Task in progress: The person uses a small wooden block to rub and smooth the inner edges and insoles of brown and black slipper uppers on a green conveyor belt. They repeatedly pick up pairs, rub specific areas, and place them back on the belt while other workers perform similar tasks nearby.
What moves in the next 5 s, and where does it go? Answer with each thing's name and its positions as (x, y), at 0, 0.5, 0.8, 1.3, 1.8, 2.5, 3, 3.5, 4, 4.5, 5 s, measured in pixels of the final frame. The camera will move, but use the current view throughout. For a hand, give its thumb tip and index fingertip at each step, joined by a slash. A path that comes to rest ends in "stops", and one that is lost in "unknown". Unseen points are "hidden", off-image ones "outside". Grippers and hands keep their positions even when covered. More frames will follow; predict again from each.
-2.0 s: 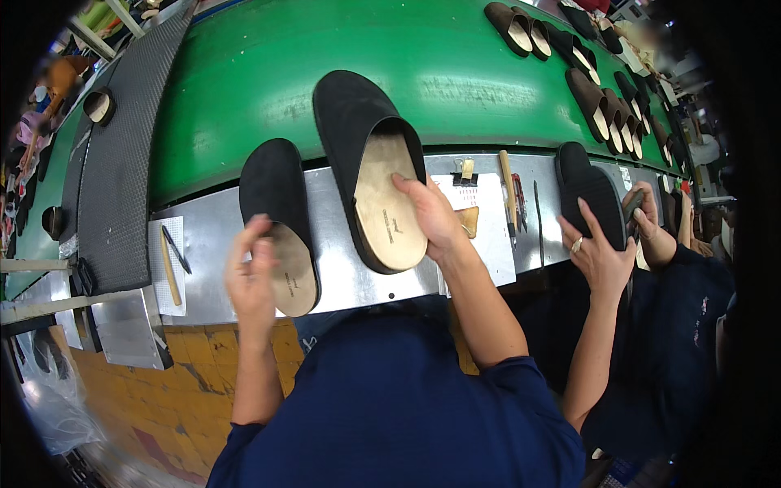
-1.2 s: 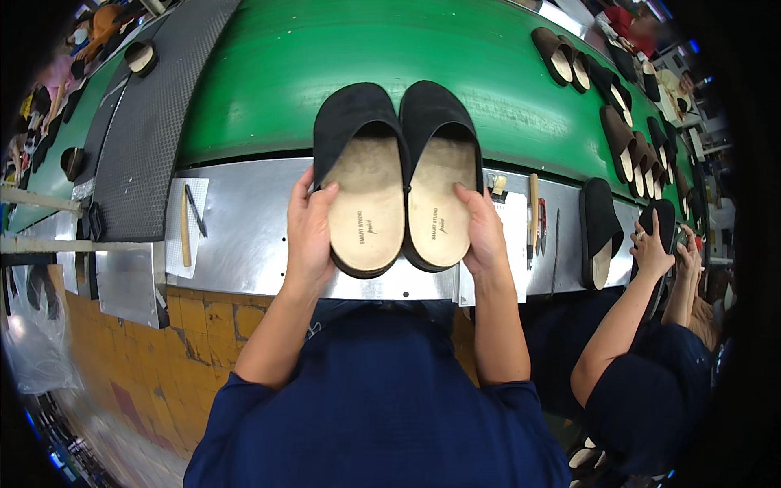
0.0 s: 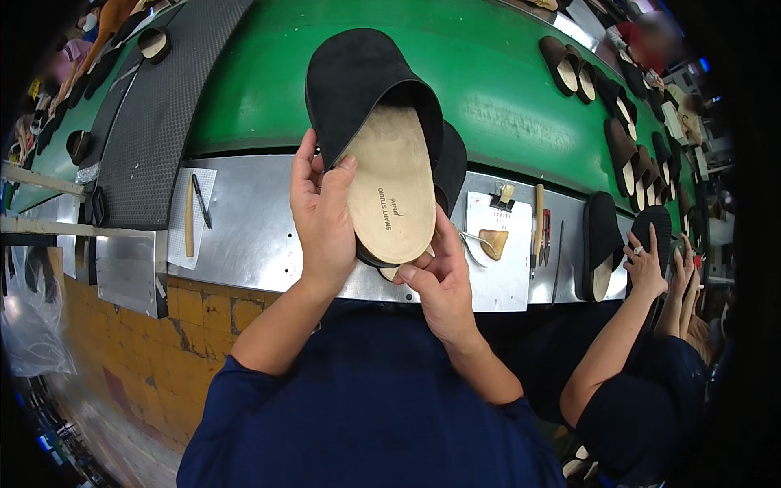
black slipper with tan insole, left foot: (376, 146) (378, 142) (351, 148) (357, 173) (360, 168) (357, 170) (348, 163) (337, 183) (368, 186) (484, 93) outside
black slipper with tan insole, right foot: (444, 189) (444, 189) (444, 189) (444, 189) (444, 189) (444, 189) (444, 189) (444, 189) (440, 183) (541, 105) outside
left hand: (346, 160)/(324, 133) (339, 171)/(314, 138) (309, 180)/(322, 161) (316, 184)/(332, 173) (323, 183)/(332, 175) (326, 176)/(327, 161) (330, 164)/(309, 155) (315, 212)/(308, 183) (336, 218)/(331, 188) (354, 225)/(351, 208) (349, 244)/(344, 228)
right hand: (402, 271)/(427, 199) (395, 276)/(435, 197) (414, 273)/(443, 207) (521, 268)/(522, 270) (517, 267)/(522, 267) (520, 244)/(524, 245) (395, 252)/(398, 240) (398, 241)/(409, 221) (403, 207)/(408, 211) (510, 132)/(513, 139) (558, 53)/(560, 56)

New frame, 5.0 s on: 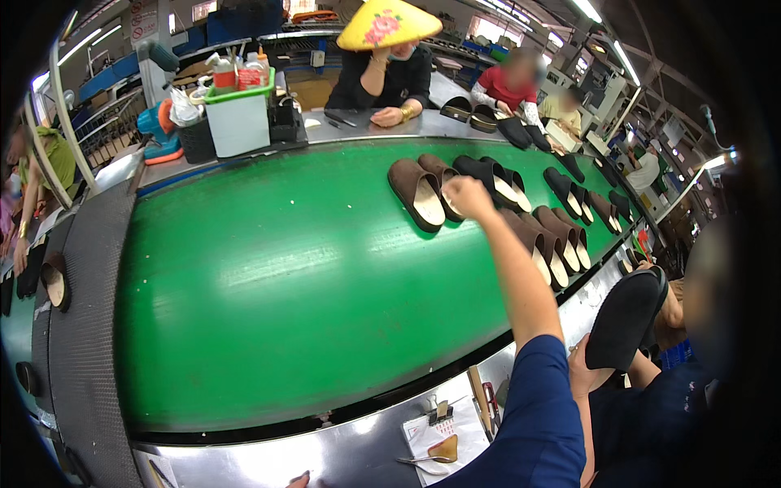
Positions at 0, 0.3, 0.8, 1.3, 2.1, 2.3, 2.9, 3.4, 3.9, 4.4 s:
brown suede slipper, left foot: (416, 195) (414, 193) (392, 238) (318, 438) outside outside (316, 481) (310, 477) outside outside
brown suede slipper, right foot: (443, 183) (442, 181) (425, 219) (398, 390) (397, 475) (399, 476) (387, 487) outside outside outside
left hand: (317, 487)/(305, 477) outside/(304, 478) (325, 487)/(311, 475) (343, 485)/(270, 428) outside/(289, 469) outside/(280, 467) (266, 482)/(275, 458) outside/(299, 469) (300, 486)/(325, 473) outside
right hand: (446, 186)/(449, 185) (431, 202)/(445, 191) (413, 231)/(414, 223) (429, 435)/(459, 406) (419, 459)/(389, 452) (439, 449)/(393, 450) (421, 443)/(383, 445) (420, 459)/(381, 459) (409, 478)/(376, 470) (465, 472)/(437, 458)

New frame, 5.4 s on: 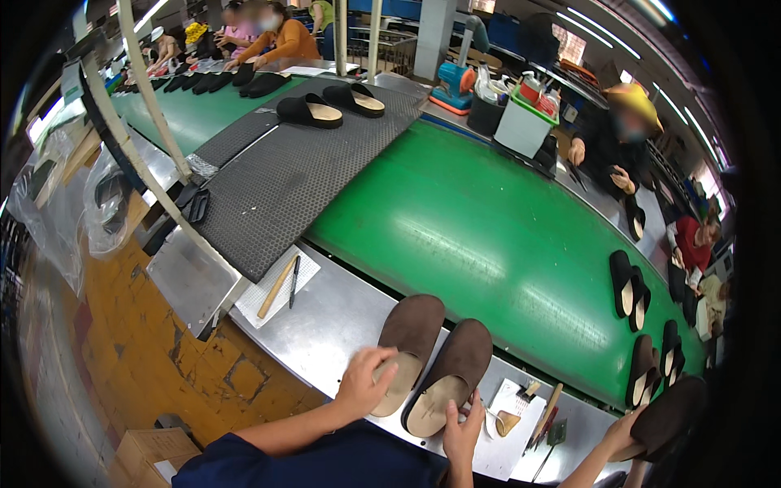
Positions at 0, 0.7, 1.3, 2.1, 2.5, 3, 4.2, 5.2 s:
brown suede slipper, left foot: (405, 350) (392, 362) (393, 338) (233, 143) stops
brown suede slipper, right foot: (448, 377) (451, 388) (433, 369) (311, 191) (268, 124) stops
left hand: (398, 371)/(390, 356) (385, 339)/(375, 344) (408, 375)/(393, 364) (289, 110)/(277, 105) (520, 428)/(543, 425) (485, 448)/(452, 450) (274, 311)/(262, 302) (466, 392)/(469, 385)
right hand: (454, 404)/(477, 392) (491, 388)/(481, 407) (447, 393)/(458, 382) (459, 390)/(455, 390) (460, 388)/(458, 380) (462, 388)/(458, 381) (460, 389)/(456, 383) (583, 339)/(580, 342)

